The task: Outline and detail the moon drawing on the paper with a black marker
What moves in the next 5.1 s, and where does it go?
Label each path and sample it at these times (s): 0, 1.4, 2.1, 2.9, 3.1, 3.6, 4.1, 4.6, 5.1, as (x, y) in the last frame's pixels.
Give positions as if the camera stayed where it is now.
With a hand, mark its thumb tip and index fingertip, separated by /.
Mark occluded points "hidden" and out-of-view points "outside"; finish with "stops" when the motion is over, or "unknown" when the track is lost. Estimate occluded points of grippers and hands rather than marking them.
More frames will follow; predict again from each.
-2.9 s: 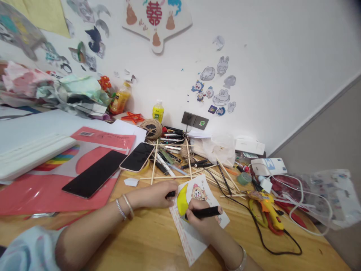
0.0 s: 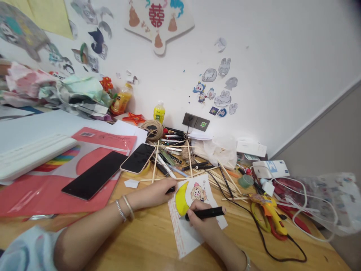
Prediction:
paper with moon drawing: (195, 211) (193, 206) (193, 207) (192, 207) (193, 207) (193, 207) (191, 199) stops
black marker cap: (170, 190) (170, 186) (170, 187) (170, 187) (170, 187) (170, 187) (168, 183) stops
left hand: (173, 194)/(175, 195) (174, 188)/(175, 189) (174, 190)/(174, 192) (174, 191)/(174, 191) (174, 191)/(174, 192) (174, 190)/(174, 191) (173, 184)/(174, 186) stops

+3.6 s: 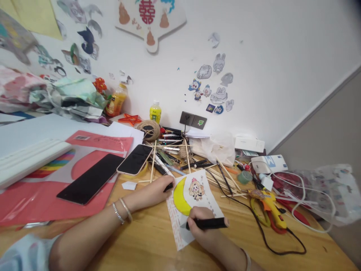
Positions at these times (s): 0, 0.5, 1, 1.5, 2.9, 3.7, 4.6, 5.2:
paper with moon drawing: (192, 205) (190, 198) (190, 198) (189, 199) (189, 198) (190, 198) (186, 197) (189, 193)
black marker: (206, 215) (205, 215) (204, 214) (205, 213) (206, 217) (206, 218) (211, 192) (222, 191)
black marker cap: (169, 187) (166, 183) (166, 183) (166, 183) (166, 183) (165, 180) (158, 170) (158, 170)
left hand: (173, 190)/(173, 191) (172, 184)/(173, 186) (172, 184)/(173, 185) (172, 184)/(172, 186) (171, 185)/(172, 187) (170, 183)/(172, 183) (163, 178)/(163, 173) (169, 178)/(162, 172)

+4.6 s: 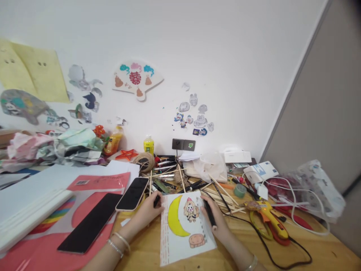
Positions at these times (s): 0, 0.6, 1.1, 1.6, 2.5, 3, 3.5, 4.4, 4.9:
paper with moon drawing: (186, 224) (188, 219) (188, 216) (187, 217) (183, 222) (183, 217) (182, 220) (183, 223) (183, 225)
black marker: (209, 213) (219, 210) (222, 208) (219, 206) (215, 208) (218, 206) (212, 214) (214, 211) (217, 207)
black marker cap: (156, 201) (156, 200) (155, 199) (156, 200) (152, 196) (151, 194) (153, 196) stops
left hand: (162, 208)/(161, 202) (167, 207)/(160, 202) (169, 204)/(160, 200) (168, 206)/(161, 201) (166, 199)/(158, 197) (165, 196)/(156, 195) (166, 198)/(158, 198) stops
right hand: (204, 210)/(202, 197) (209, 202)/(211, 192) (210, 200)/(212, 190) (210, 203)/(211, 191) (206, 208)/(206, 197) (207, 206)/(207, 195) (202, 207)/(201, 199) (205, 211)/(204, 201) (206, 208)/(205, 200)

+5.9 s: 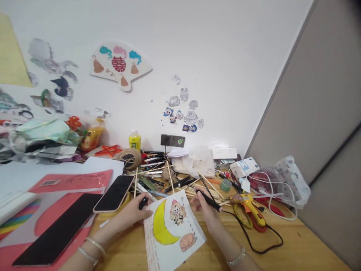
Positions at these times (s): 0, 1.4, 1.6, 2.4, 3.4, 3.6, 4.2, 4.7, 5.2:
paper with moon drawing: (172, 228) (167, 229) (176, 229) (189, 244) (193, 242) stops
black marker: (209, 200) (201, 207) (208, 201) (211, 208) (186, 211) (185, 211) (189, 212) stops
black marker cap: (143, 202) (142, 201) (144, 204) (157, 217) (157, 221) (157, 222) (156, 224) stops
left hand: (153, 212)/(150, 205) (155, 207)/(149, 203) (157, 210)/(152, 209) (156, 228)/(162, 223) (161, 225)/(160, 223) (161, 224)/(161, 222) (161, 225)/(160, 223) stops
right hand: (199, 191)/(196, 189) (191, 204)/(189, 200) (196, 199)/(194, 197) (194, 203)/(191, 200) (172, 216)/(176, 221) (172, 216)/(175, 221) (174, 215)/(176, 221) (174, 218)/(177, 223) (174, 219)/(177, 224)

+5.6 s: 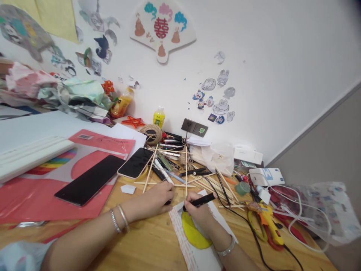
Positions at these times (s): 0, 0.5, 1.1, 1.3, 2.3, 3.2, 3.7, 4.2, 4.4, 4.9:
black marker: (200, 202) (200, 201) (200, 203) (200, 203) (200, 203) (227, 202) (221, 237) (218, 237) stops
right hand: (185, 202)/(188, 208) (185, 203)/(188, 210) (186, 206)/(189, 211) (187, 206)/(189, 212) (188, 208)/(190, 212) (206, 193)/(206, 190) (202, 230)/(202, 237) (200, 231)/(201, 240) (200, 231)/(202, 240) (200, 230)/(204, 242)

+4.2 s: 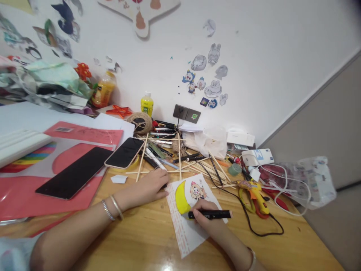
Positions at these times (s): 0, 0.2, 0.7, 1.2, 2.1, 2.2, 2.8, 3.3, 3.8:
black marker: (209, 215) (209, 214) (210, 214) (210, 213) (211, 214) (211, 215) (217, 218) (210, 220) (209, 219)

